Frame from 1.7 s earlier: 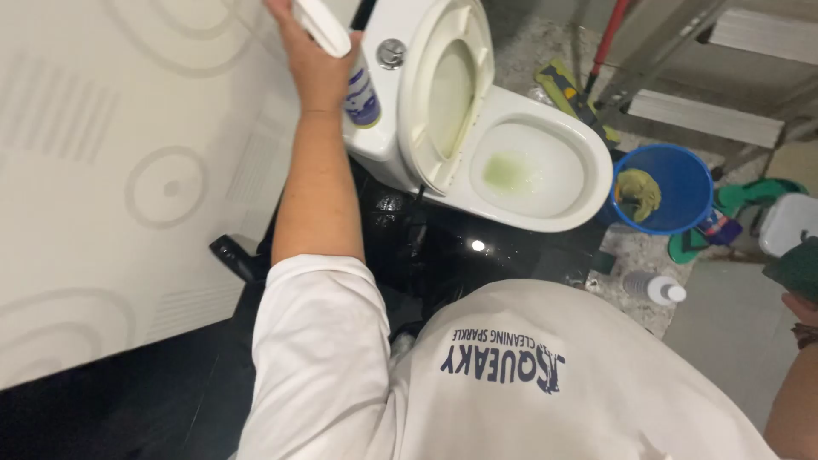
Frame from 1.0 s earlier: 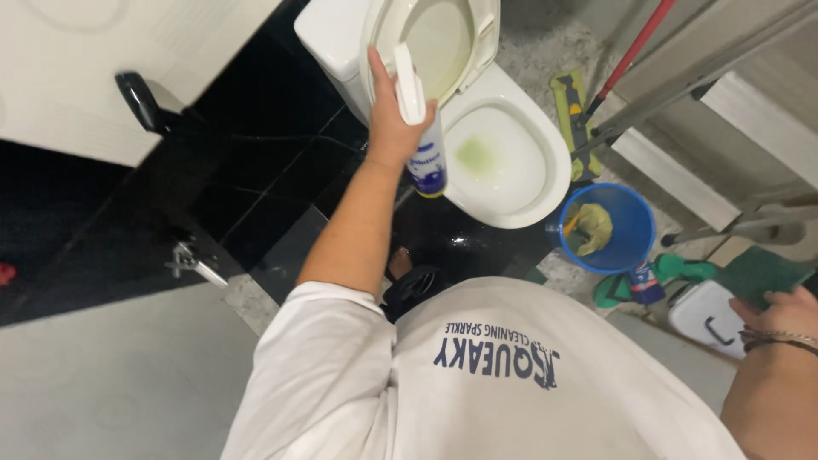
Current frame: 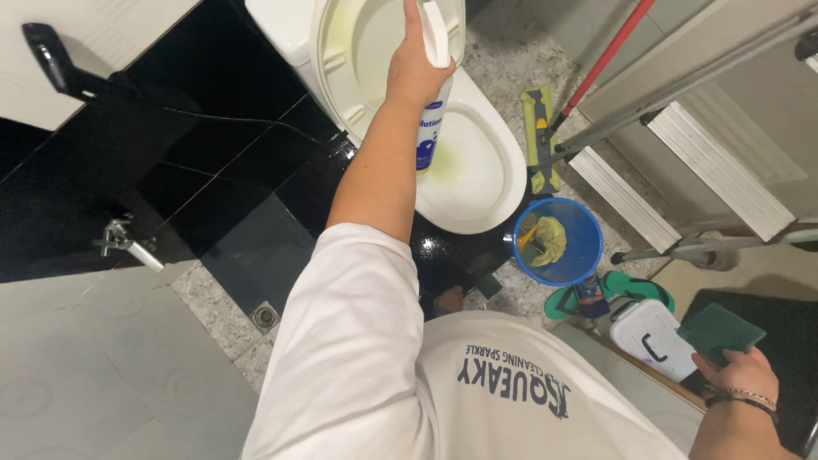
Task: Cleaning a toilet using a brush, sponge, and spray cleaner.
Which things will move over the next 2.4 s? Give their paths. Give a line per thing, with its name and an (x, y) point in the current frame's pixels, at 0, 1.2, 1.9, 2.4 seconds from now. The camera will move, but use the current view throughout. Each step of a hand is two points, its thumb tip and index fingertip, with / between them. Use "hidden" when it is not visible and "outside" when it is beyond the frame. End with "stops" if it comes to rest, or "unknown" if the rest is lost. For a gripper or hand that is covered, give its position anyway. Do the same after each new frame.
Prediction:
white spray bottle with blue label: (432, 112) (436, 141) (406, 162) (363, 137)
green scouring pad: (720, 333) (694, 305) (689, 288) (645, 275)
left hand: (447, 61)/outside (449, 122)/(414, 69) (417, 160)/(374, 111) (371, 131)/(330, 78)
right hand: (693, 361)/(729, 356) (682, 336)/(702, 326) (676, 320)/(705, 310) (627, 300)/(654, 290)

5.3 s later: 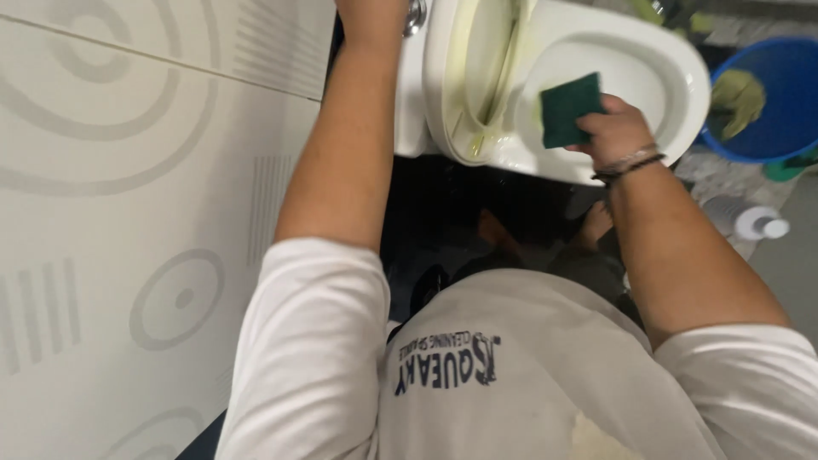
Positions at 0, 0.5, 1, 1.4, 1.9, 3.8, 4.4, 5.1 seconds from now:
green scouring pad: (571, 110) (459, 126) (457, 129) (450, 136) (453, 134) (447, 125) (444, 149) (445, 56)
right hand: (584, 124)/(578, 107) (467, 154)/(456, 113) (474, 135)/(444, 116) (451, 157)/(445, 116) (469, 145)/(447, 118) (469, 126)/(436, 111) (459, 150)/(431, 126) (455, 80)/(431, 44)

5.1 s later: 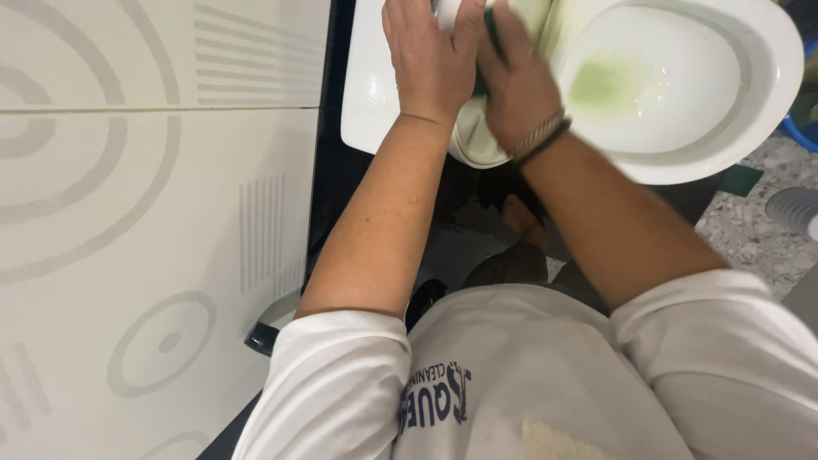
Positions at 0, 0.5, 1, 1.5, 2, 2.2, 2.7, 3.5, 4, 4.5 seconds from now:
green scouring pad: (491, 45) outside outside outside outside outside outside outside outside outside
left hand: (487, 4)/outside outside outside outside outside outside outside outside outside outside
right hand: (500, 72)/(474, 33) (512, 13)/outside outside outside outside outside outside outside outside outside

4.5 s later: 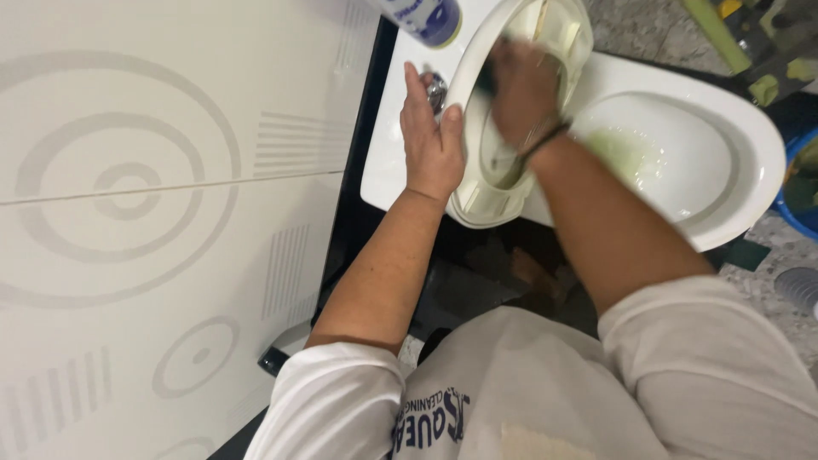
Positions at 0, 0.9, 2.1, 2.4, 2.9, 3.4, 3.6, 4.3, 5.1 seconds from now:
green scouring pad: (489, 72) (480, 112) (488, 113) (480, 150) (481, 166) (481, 179) (478, 110) (571, 42) (469, 166)
left hand: (455, 110)/(405, 72) (454, 103)/(408, 63) (460, 94)/(410, 53) (459, 89)/(410, 50) (458, 93)/(411, 49) (460, 93)/(413, 54) (459, 90)/(411, 52) (462, 82)/(413, 41) (455, 79)/(404, 37)
right hand: (500, 80)/(494, 47) (474, 144)/(462, 121) (489, 134)/(487, 100) (482, 169)/(475, 135) (482, 179)/(478, 142) (485, 194)/(478, 157) (489, 131)/(487, 92) (569, 57)/(562, 40) (476, 176)/(463, 161)

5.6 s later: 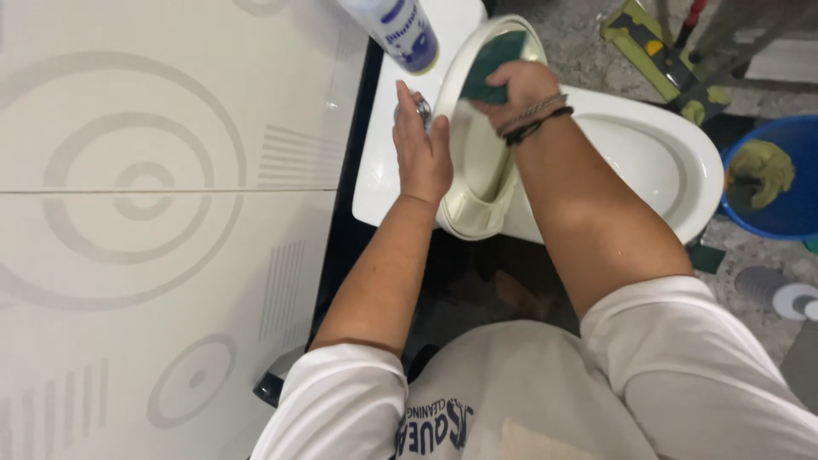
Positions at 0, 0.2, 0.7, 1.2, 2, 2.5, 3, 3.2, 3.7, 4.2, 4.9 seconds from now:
green scouring pad: (493, 68) (529, 30) outside (530, 28) (533, 10) outside (540, 8) (533, 15) (531, 26) (550, 56) (543, 39)
left hand: (444, 110)/(399, 79) (448, 105)/(402, 75) (456, 66)/(401, 43) (451, 55)/(398, 38) (448, 54)/(390, 33) (448, 55)/(393, 35) (448, 61)/(390, 36) (445, 58)/(389, 38) (446, 49)/(392, 28) (452, 51)/(402, 24) (453, 39)/(404, 15)
right hand: (496, 71)/(488, 51) (535, 28)/(535, 19) (540, 21)/outside (553, 37)/(530, 5) (553, 6)/outside outside (551, 1)/outside (561, 15)/(524, 9) (545, 36)/(531, 6) (552, 67)/(549, 38) (554, 51)/(540, 18)

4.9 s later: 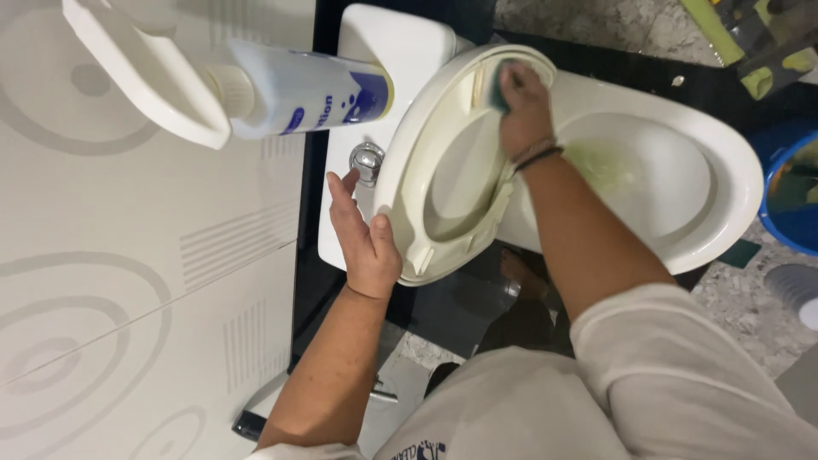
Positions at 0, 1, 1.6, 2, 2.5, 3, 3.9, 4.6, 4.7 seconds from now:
green scouring pad: (504, 86) (527, 94) (531, 85) (540, 88) (546, 54) (563, 86) (533, 84) (527, 84) (525, 101)
left hand: (381, 210)/(327, 168) (385, 194)/(328, 157) (384, 187)/(326, 150) (378, 187)/(320, 152) (378, 189)/(317, 159) (376, 179)/(315, 150) (387, 168)/(325, 132) stops
right hand: (516, 98)/(500, 62) (533, 98)/(540, 105) (536, 98)/(544, 89) (558, 98)/(532, 74) (547, 74)/(555, 62) (569, 96)/(561, 84) (539, 91)/(529, 76) (535, 96)/(523, 89) (533, 102)/(524, 87)

